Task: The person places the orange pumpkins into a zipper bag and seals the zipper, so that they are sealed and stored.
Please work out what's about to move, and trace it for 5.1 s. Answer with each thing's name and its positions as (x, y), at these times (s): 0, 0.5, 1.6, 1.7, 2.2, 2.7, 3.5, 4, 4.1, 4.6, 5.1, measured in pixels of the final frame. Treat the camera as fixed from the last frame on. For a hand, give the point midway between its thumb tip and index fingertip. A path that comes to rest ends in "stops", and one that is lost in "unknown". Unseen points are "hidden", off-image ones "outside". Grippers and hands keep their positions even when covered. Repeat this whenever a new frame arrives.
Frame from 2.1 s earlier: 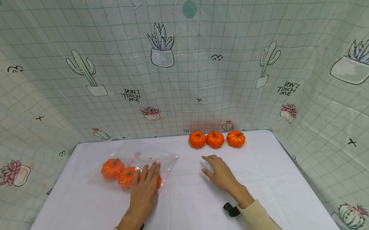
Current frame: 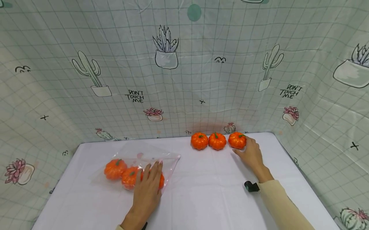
small orange pumpkin: (237, 141) (236, 141) (235, 149) (233, 151) (209, 162) (188, 169) (173, 168) (172, 167) (171, 168) (171, 164) (169, 164)
right hand: (240, 143) (239, 141) (239, 151) (236, 152) (213, 163) (193, 170) (177, 168) (174, 167) (174, 167) (174, 164) (172, 164)

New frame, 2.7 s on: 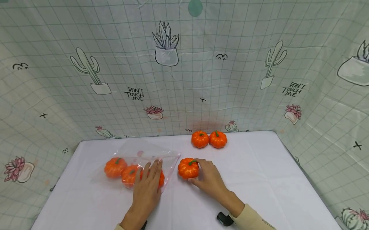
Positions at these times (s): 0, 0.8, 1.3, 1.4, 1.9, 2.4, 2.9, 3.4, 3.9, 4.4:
small orange pumpkin: (189, 168) (173, 167) (172, 166) (171, 166) (171, 163) (169, 163) (168, 164) (168, 162) stops
right hand: (193, 169) (177, 167) (175, 166) (174, 165) (175, 162) (173, 162) (171, 162) (172, 162) (174, 162) (175, 162)

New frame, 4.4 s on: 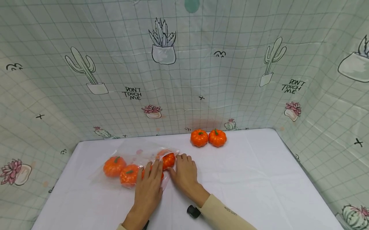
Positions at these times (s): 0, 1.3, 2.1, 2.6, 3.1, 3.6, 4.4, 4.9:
small orange pumpkin: (217, 138) (217, 138) (217, 138) (217, 138) (217, 138) (219, 142) (199, 160) (183, 167)
right hand: (174, 162) (200, 154) (220, 141) (220, 138) (220, 138) (223, 142) (202, 161) (186, 167)

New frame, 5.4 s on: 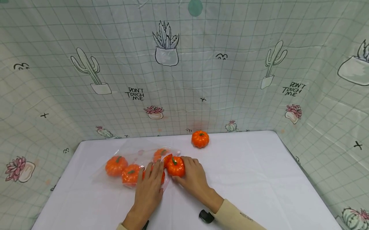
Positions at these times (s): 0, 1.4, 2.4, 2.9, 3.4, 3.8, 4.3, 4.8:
small orange pumpkin: (176, 166) (171, 163) (172, 161) (171, 161) (170, 159) (169, 158) (167, 157) (165, 158)
right hand: (179, 166) (173, 162) (172, 160) (176, 163) (174, 160) stops

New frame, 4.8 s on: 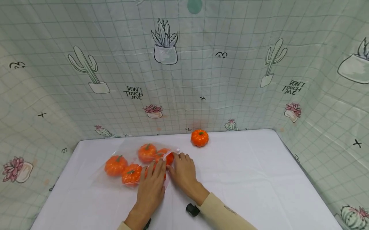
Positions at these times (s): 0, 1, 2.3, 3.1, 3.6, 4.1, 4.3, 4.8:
small orange pumpkin: (199, 138) (199, 138) (199, 138) (199, 138) (199, 143) (192, 156) (189, 161) (179, 167)
right hand: (172, 159) (196, 150) (202, 141) (201, 138) (201, 144) (195, 157) (192, 162) (182, 167)

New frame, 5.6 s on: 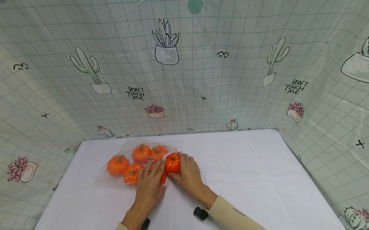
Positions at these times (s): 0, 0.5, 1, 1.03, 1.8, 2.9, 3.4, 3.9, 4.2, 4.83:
small orange pumpkin: (174, 163) (172, 164) (172, 161) (172, 161) (171, 159) (168, 156) (167, 154) stops

